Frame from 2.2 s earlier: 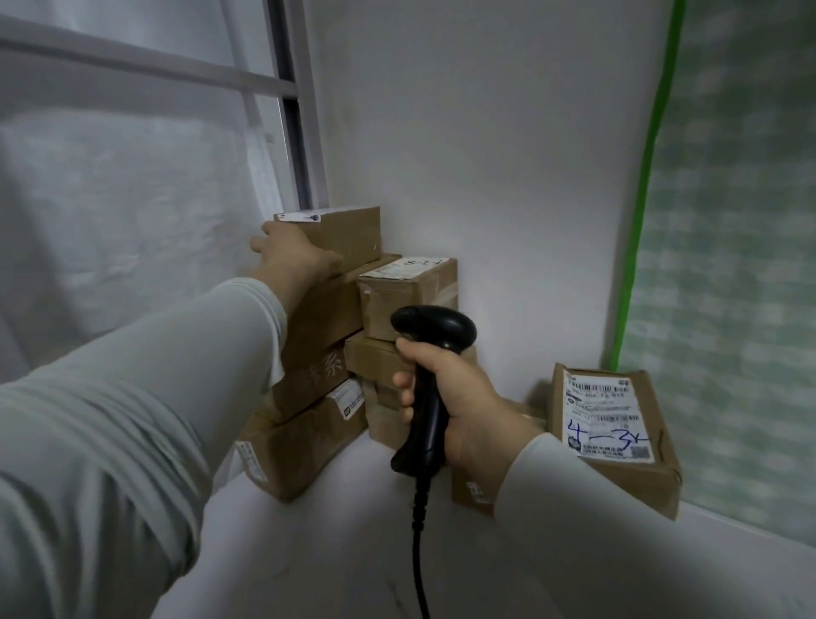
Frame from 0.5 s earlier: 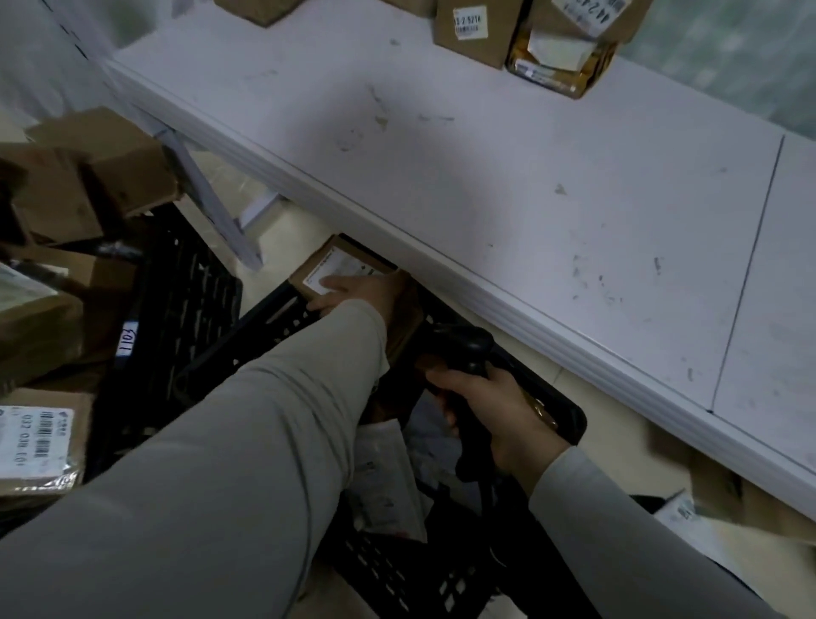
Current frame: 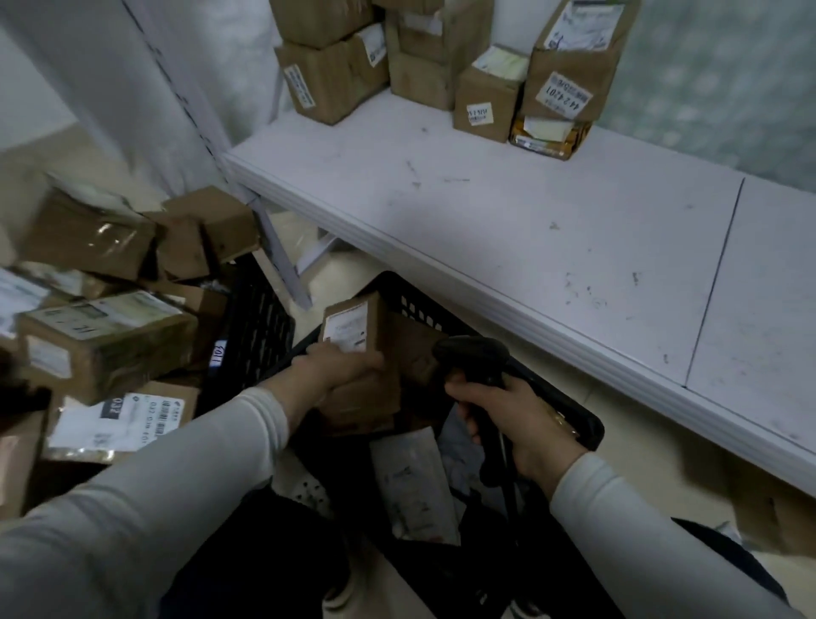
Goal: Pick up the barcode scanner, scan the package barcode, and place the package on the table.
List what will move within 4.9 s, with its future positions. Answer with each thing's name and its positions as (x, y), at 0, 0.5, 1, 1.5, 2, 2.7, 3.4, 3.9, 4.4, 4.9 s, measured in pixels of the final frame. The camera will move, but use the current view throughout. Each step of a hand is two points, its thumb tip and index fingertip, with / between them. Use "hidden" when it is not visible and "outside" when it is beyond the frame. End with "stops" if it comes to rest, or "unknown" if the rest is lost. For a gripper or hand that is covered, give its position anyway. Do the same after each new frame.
black barcode scanner: (482, 396) (544, 363) (705, 304) (669, 239) (592, 290) (575, 277) (536, 39) (471, 150) (465, 165) (461, 179)
oblong cardboard box with white shipping label: (357, 361) (336, 262) (583, 278) (568, 270) (440, 236) (395, 242) outside (352, 83) (373, 64) (373, 64)
left hand: (395, 354)/(325, 346) (359, 286)/(265, 230) (496, 277)/(514, 182) (549, 272)/(512, 278) (428, 252)/(408, 237) (385, 232)/(369, 244) (409, 3)/(411, 42) (341, 123)/(346, 139) (382, 104)/(329, 66) (368, 120)/(350, 80)
right hand: (445, 386)/(452, 387) (498, 346)/(504, 350) (663, 290)/(673, 283) (620, 234)/(623, 229) (531, 284)/(536, 286) (508, 271)/(517, 263) (480, 21)/(510, 8) (440, 140)/(447, 134) (435, 159)/(442, 153) (432, 172)/(438, 166)

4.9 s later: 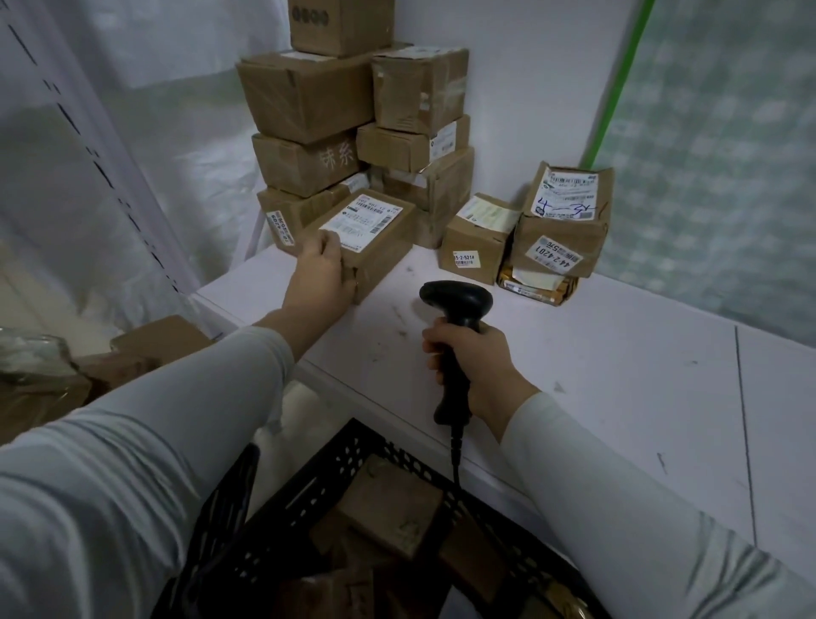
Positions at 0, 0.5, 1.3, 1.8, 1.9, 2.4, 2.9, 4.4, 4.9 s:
black barcode scanner: (455, 342) (445, 559) (475, 573) (472, 574) (462, 588) outside outside outside (492, 416)
oblong cardboard box with white shipping label: (361, 239) (350, 291) stops
taped cardboard box with 150 label: (390, 504) (390, 504) (395, 508) (390, 519) (373, 527) (344, 581) (577, 533) (434, 425) (352, 252)
left hand: (352, 271)/(334, 231) (324, 496)/(306, 444) (424, 562)/(416, 470) (381, 571)/(385, 468) (367, 586)/(352, 473) outside/(274, 521) (554, 570)/(538, 553) (401, 504)/(383, 473) (313, 261)/(314, 279)
right hand: (424, 335)/(429, 326) (394, 552)/(402, 547) (444, 577)/(452, 581) (439, 575)/(449, 576) (426, 588)/(436, 587) outside/(431, 598) (686, 618)/(676, 560) (621, 600)/(623, 591) (431, 388)/(444, 368)

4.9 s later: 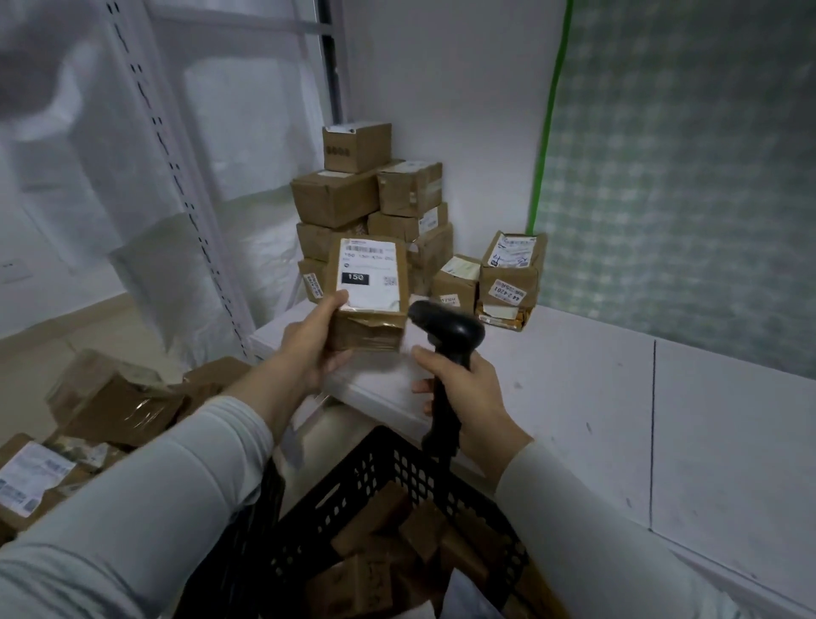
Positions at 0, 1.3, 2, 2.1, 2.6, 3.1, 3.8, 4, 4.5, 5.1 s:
black barcode scanner: (447, 366) (442, 471) (471, 546) (470, 541) (435, 533) (453, 533) (495, 513) (494, 505) (498, 486) (483, 424)
taped cardboard box with 150 label: (369, 290) (364, 258) stops
long narrow cardboard box with handwriting: (349, 586) (349, 586) (364, 580) (364, 567) (323, 518) (318, 481) (353, 459) (351, 459) (355, 442) (355, 400)
left hand: (348, 293)/(346, 307) (368, 370)/(326, 346) (369, 585)/(366, 529) (370, 589)/(363, 529) (288, 583)/(276, 499) (248, 563)/(237, 474) (272, 481)/(302, 444) (282, 475)/(308, 441) (278, 473)/(309, 430) (268, 456)/(277, 383)
right hand: (413, 350)/(421, 344) (407, 466)/(410, 465) (443, 551)/(451, 543) (439, 544)/(449, 538) (398, 523)/(403, 522) (404, 539)/(413, 533) (439, 520)/(448, 548) (438, 506)/(462, 554) (434, 487)/(453, 522) (418, 417)/(422, 420)

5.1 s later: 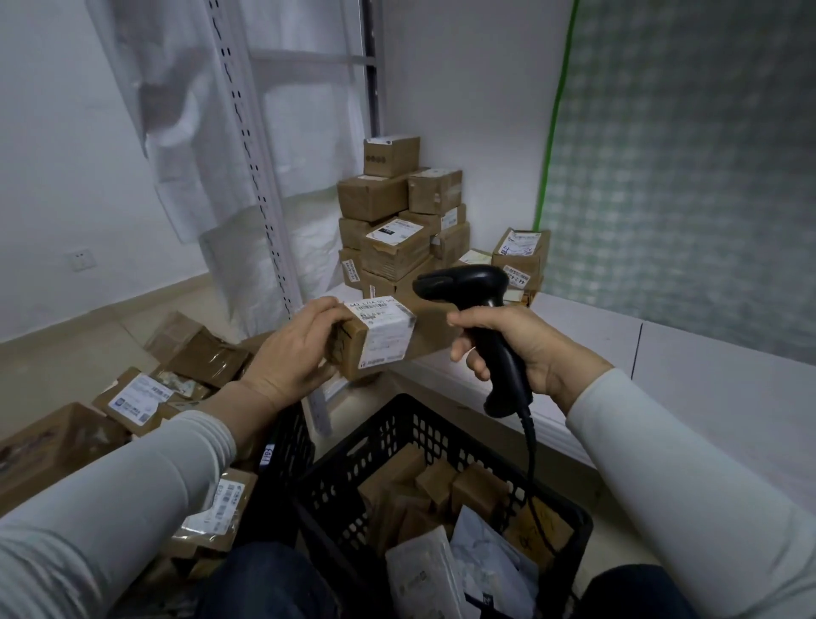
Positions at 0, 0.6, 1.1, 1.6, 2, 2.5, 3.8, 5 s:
black barcode scanner: (486, 327) (480, 274) (496, 296) (459, 257) (440, 230) (505, 242) (444, 190) (519, 226)
small cardboard box with round printed icons: (391, 156) (391, 156) (391, 156) (391, 156) (391, 156) (391, 156) (395, 156) (480, 238)
long narrow cardboard box with handwriting: (398, 325) (385, 206) (424, 230) (389, 155) (370, 127) (433, 250) hidden (458, 306)
left hand: (335, 364)/(347, 309) (371, 253)/(331, 244) (421, 266)/(380, 258) (388, 196)/(347, 191) (369, 165)/(339, 165) (411, 303)/(384, 282) (397, 153)/(352, 131) (480, 250)/(456, 225)
right hand: (445, 320)/(446, 327) (453, 261)/(454, 268) (475, 287)/(472, 292) (437, 250)/(437, 255) (419, 225)/(419, 229) (490, 237)/(492, 236) (427, 188)/(426, 191) (502, 223)/(503, 224)

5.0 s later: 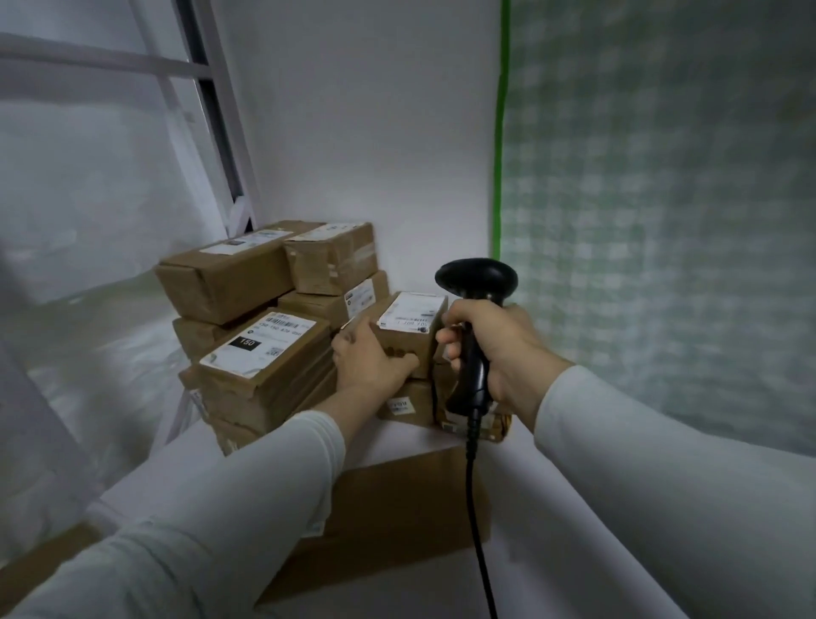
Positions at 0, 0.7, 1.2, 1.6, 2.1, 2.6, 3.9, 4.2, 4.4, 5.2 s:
black barcode scanner: (474, 325) (472, 362) (355, 259) (358, 299) (351, 361) outside outside outside outside outside
long narrow cardboard box with handwriting: (376, 517) (336, 470) (139, 179) (220, 212) (226, 226) stops
left hand: (412, 356)/(368, 315) (250, 534)/(276, 430) (114, 218)/(59, 198) (206, 227)/(173, 220) (196, 296)/(144, 243) outside outside outside outside outside
right hand: (443, 322)/(444, 324) (422, 367)/(420, 375) (311, 260)/(310, 262) (326, 299)/(323, 301) (311, 361)/(312, 367) outside outside outside outside outside

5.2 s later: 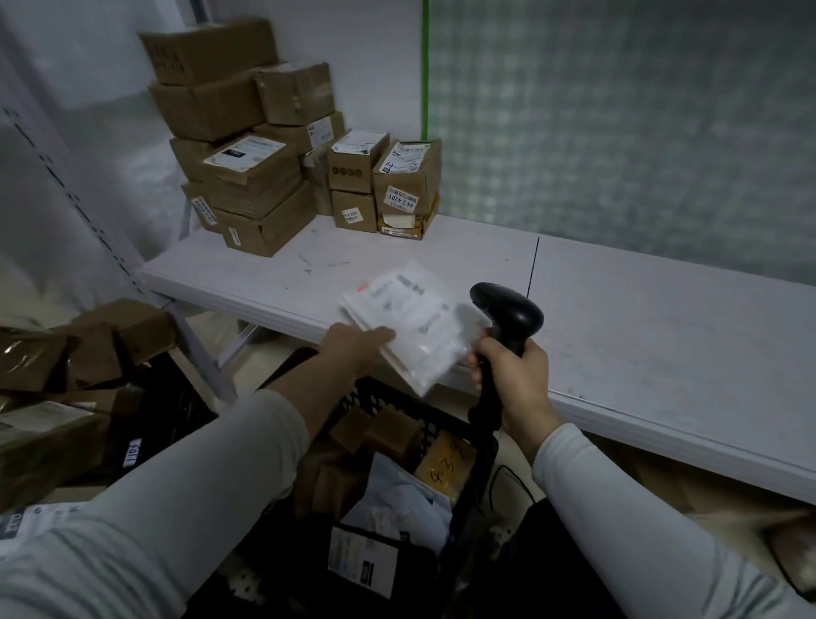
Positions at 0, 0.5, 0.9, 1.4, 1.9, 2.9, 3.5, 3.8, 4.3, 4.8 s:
black barcode scanner: (501, 345) (490, 358) (442, 349) (426, 328) (425, 328) (423, 410) (395, 428) (394, 422) (416, 400) (513, 358)
white plastic mailer: (414, 324) (421, 339) (395, 287) (373, 266) (378, 264) (596, 319) stops
black plastic mailer with white label: (372, 564) (372, 564) (372, 564) (372, 564) (372, 564) (372, 564) (387, 564) (384, 572) (312, 486) (401, 349)
left hand: (392, 326)/(363, 340) (396, 335)/(370, 326) (342, 305)/(342, 299) (325, 288)/(324, 281) (332, 291)/(331, 284) (351, 430)/(353, 430) (380, 543)/(378, 538) (375, 544)/(377, 533) (310, 457)/(294, 457) (388, 321)/(388, 319)
right hand: (475, 344)/(477, 333) (463, 354)/(462, 347) (410, 346)/(409, 345) (387, 328)/(387, 335) (389, 328)/(392, 335) (395, 411)/(397, 414) (375, 437)/(378, 444) (373, 431)/(377, 438) (391, 404)/(394, 409) (484, 361)/(482, 352)

